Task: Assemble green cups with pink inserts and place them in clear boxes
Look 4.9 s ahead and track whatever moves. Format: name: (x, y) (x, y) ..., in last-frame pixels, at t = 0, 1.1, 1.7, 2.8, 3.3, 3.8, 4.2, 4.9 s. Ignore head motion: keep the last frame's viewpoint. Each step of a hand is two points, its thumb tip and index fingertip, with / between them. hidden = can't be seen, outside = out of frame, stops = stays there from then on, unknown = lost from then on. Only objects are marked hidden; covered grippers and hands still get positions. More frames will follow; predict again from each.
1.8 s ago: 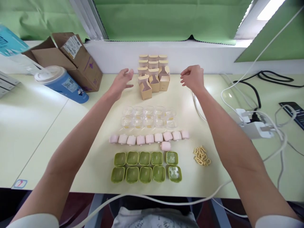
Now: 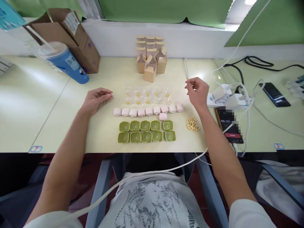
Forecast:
green cup: (124, 126) (124, 126) (124, 126) (153, 56) (148, 54) (151, 66) stops
yellow loop: hidden hidden hidden (167, 15) (151, 58) (153, 66) stops
left hand: (112, 95)/(112, 94) (108, 87)/(98, 100) (122, 122)/(124, 120) (154, 62)/(154, 50) (150, 70)/(153, 50) (147, 62)/(143, 53) (151, 76)/(151, 67) (154, 55)/(156, 66)
right hand: (188, 83)/(185, 83) (190, 117)/(197, 118) (192, 115)/(193, 117) (165, 13)/(167, 7) (151, 57)/(148, 60) (155, 65)/(152, 73) (155, 67)/(151, 77) (149, 72)/(151, 71)

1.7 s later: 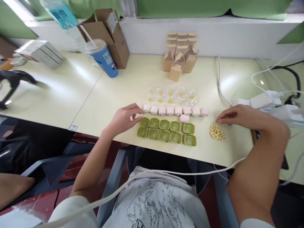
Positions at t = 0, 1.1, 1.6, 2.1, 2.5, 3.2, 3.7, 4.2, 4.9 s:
green cup: (144, 122) (190, 53) (186, 50) (184, 63) (184, 64) (184, 65) (183, 65) (185, 65) (194, 53)
yellow loop: hidden outside (189, 50) (188, 61) (186, 64) (190, 62) (185, 65) (184, 65) (185, 57)
left hand: (143, 117)/(145, 115) (190, 60)/(191, 47) (183, 69)/(190, 47) (180, 61)/(177, 51) (182, 75)/(184, 65) (191, 53)/(189, 65) (192, 49)/(187, 65) (192, 50)/(189, 67) (191, 58)/(184, 61)
right hand: (218, 122)/(218, 125) (222, 5)/outside (188, 55)/(183, 57) (189, 63)/(184, 72) (187, 66)/(182, 76) (181, 70)/(184, 69) (183, 65)/(180, 72) (179, 66)/(179, 73) (181, 70)/(189, 47)

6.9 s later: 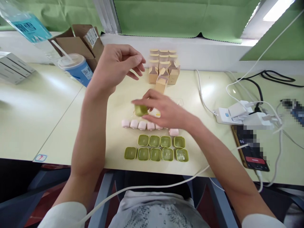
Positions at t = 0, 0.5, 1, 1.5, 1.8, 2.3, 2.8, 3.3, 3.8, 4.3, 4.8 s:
green cup: (141, 110) (129, 136) (130, 138) (132, 139) (136, 138) stops
pink insert: (134, 124) (134, 124) (134, 124) (134, 124) (134, 124) (134, 124) (134, 124) (134, 124) (134, 124) (137, 120) (139, 117)
clear plastic box: (138, 112) (138, 112) (138, 112) (138, 112) (138, 112) (138, 112) (141, 107) (143, 102) stops
clear plastic box: (148, 112) (148, 112) (148, 112) (148, 112) (148, 112) (148, 112) (149, 109) (151, 103) stops
clear plastic box: (159, 113) (159, 113) (159, 113) (159, 113) (159, 113) (159, 113) (159, 110) (160, 103) stops
clear plastic box: (168, 113) (168, 113) (168, 113) (168, 113) (168, 113) (168, 113) (169, 109) (169, 103) stops
clear plastic box: (180, 112) (180, 112) (180, 112) (180, 112) (180, 112) (180, 112) (178, 108) (178, 101) (179, 105) stops
clear plastic box: (139, 104) (139, 104) (139, 104) (139, 104) (139, 104) (139, 104) (142, 100) (144, 96) stops
clear plastic box: (149, 105) (149, 105) (149, 105) (149, 105) (149, 105) (149, 105) (150, 102) (151, 96) stops
clear plastic box: (159, 105) (159, 105) (159, 105) (159, 105) (159, 105) (159, 105) (160, 103) (160, 98) stops
clear plastic box: (169, 105) (169, 105) (169, 105) (169, 105) (169, 105) (169, 105) (169, 102) (169, 97) stops
clear plastic box: (179, 105) (179, 105) (179, 105) (179, 105) (179, 105) (179, 105) (177, 102) (177, 97) (181, 99) stops
yellow loop: (140, 112) (120, 136) (125, 137) (129, 137) (132, 137) stops
left hand: (145, 59)/(145, 64) (148, 66)/(150, 71) (153, 72)/(154, 76) (152, 69)/(153, 73) (124, 127)/(126, 123) (136, 120)/(134, 102) (147, 117)/(145, 93) (149, 109)/(146, 87) (132, 119)/(134, 106) (143, 127)/(144, 121) (142, 120)/(143, 117)
right hand: (145, 115)/(133, 106) (130, 140)/(121, 136) (134, 143)/(130, 135) (135, 134)/(125, 138) (179, 150)/(168, 140) (186, 118)/(185, 100) (172, 115)/(170, 94) (171, 107)/(170, 92) (188, 118)/(182, 108) (173, 124)/(170, 123) (176, 119)/(174, 118)

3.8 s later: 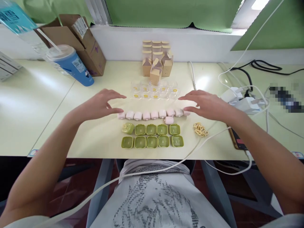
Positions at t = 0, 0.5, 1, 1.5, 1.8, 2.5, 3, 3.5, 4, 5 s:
pink insert: (121, 115) hidden hidden hidden hidden hidden hidden hidden hidden (132, 103)
pink insert: (130, 115) (132, 112) (134, 109) (136, 106) (136, 105) hidden hidden hidden hidden (140, 101)
pink insert: (138, 116) (139, 115) (138, 111) (143, 103) (143, 104) hidden hidden hidden hidden (148, 99)
pink insert: (146, 116) (147, 116) (147, 113) (150, 106) (150, 106) (149, 106) hidden hidden hidden (150, 105)
pink insert: (154, 115) (154, 115) (155, 115) (152, 114) (152, 114) (152, 114) (157, 105) (158, 101) (157, 98) (155, 99)
pink insert: (162, 114) (162, 114) (163, 112) (161, 110) (162, 111) (161, 111) (164, 103) stops
pink insert: (171, 113) (170, 111) (170, 109) (167, 105) (166, 105) hidden hidden hidden hidden hidden
pink insert: (179, 112) (177, 111) (175, 109) (173, 108) (173, 108) hidden hidden hidden hidden hidden
pink insert: (169, 120) (169, 120) (169, 120) (169, 120) (169, 120) (169, 120) (169, 120) (169, 114) (169, 105) (159, 110)
left hand: (127, 109)/(128, 97) (139, 117)/(140, 113) (137, 111)/(138, 109) (140, 111)/(140, 101) (137, 107)/(139, 104) (141, 106)/(143, 103) (156, 109)/(157, 103) (156, 105)/(154, 101) (154, 102)/(155, 98) (136, 108)/(135, 99)
right hand: (181, 106)/(176, 98) (168, 114)/(165, 114) (171, 109)/(169, 108) (170, 113)/(167, 101) (171, 110)/(167, 102) (163, 113)/(158, 112) (170, 115)/(167, 113) (167, 116)/(164, 113) (167, 107)/(166, 104) (159, 113)/(160, 104)

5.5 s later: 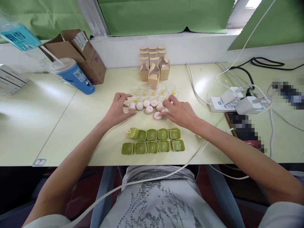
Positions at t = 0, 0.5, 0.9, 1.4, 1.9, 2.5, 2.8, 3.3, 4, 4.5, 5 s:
green cup: (133, 133) (133, 133) (133, 133) (137, 128) hidden hidden hidden (132, 118) (131, 121) (134, 120) (134, 121)
green cup: (141, 135) (141, 135) (141, 135) (143, 128) (143, 128) (144, 125) stops
green cup: (152, 134) (152, 134) (152, 134) (153, 130) (153, 129) (155, 123) stops
green cup: (163, 134) (163, 134) (163, 134) (162, 125) (163, 124) stops
green cup: (175, 133) (175, 133) (175, 133) (172, 127) (173, 128) (174, 123) stops
green cup: (127, 148) (127, 148) (127, 148) (135, 139) (134, 137) (134, 135) stops
green cup: (140, 148) (140, 148) (140, 148) (144, 138) (146, 138) (145, 134) stops
green cup: (152, 147) (152, 147) (152, 147) (154, 146) (154, 145) (155, 133) stops
green cup: (164, 146) (164, 146) (164, 146) (164, 135) (164, 135) (165, 132) stops
yellow loop: (129, 132) (129, 132) (129, 132) (130, 125) hidden hidden hidden (129, 116) (126, 121) hidden hidden
left hand: (136, 112)/(133, 96) (141, 108)/(127, 84) (136, 169)/(128, 127) (147, 145)/(140, 120) (157, 152)/(153, 124) (160, 140)/(156, 120) (139, 124)/(137, 110) (133, 122)/(131, 116) (132, 127)/(133, 116) (130, 121)/(135, 114) (139, 141)/(136, 137)
right hand: (160, 110)/(164, 103) (174, 97)/(173, 85) (164, 159)/(159, 132) (162, 143)/(157, 127) (160, 150)/(156, 126) (160, 139)/(159, 116) (168, 136)/(166, 111) (206, 113)/(198, 113) (198, 126)/(199, 126) (201, 131)/(196, 131) (202, 132)/(194, 133)

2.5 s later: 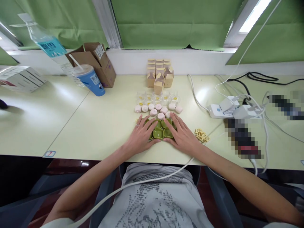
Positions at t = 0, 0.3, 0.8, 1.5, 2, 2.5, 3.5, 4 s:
green cup: (138, 134) (138, 133) (138, 133) (138, 133) (138, 133) (138, 133) (157, 114) (163, 122)
yellow loop: hidden hidden hidden hidden (197, 132) (194, 132) (184, 118) (166, 123)
left hand: (162, 141)/(159, 122) (144, 122)/(144, 111) (139, 122)/(137, 117) (137, 126)/(138, 117) (136, 121)/(140, 115) (143, 139)/(140, 136) (165, 123)/(165, 107) (170, 131)/(174, 114)
right hand: (162, 139)/(163, 118) (170, 136)/(169, 112) (205, 117)/(198, 117) (199, 129)/(199, 130) (201, 134)/(197, 134) (202, 135)/(194, 137) (180, 122)/(181, 117) (170, 121)/(165, 121)

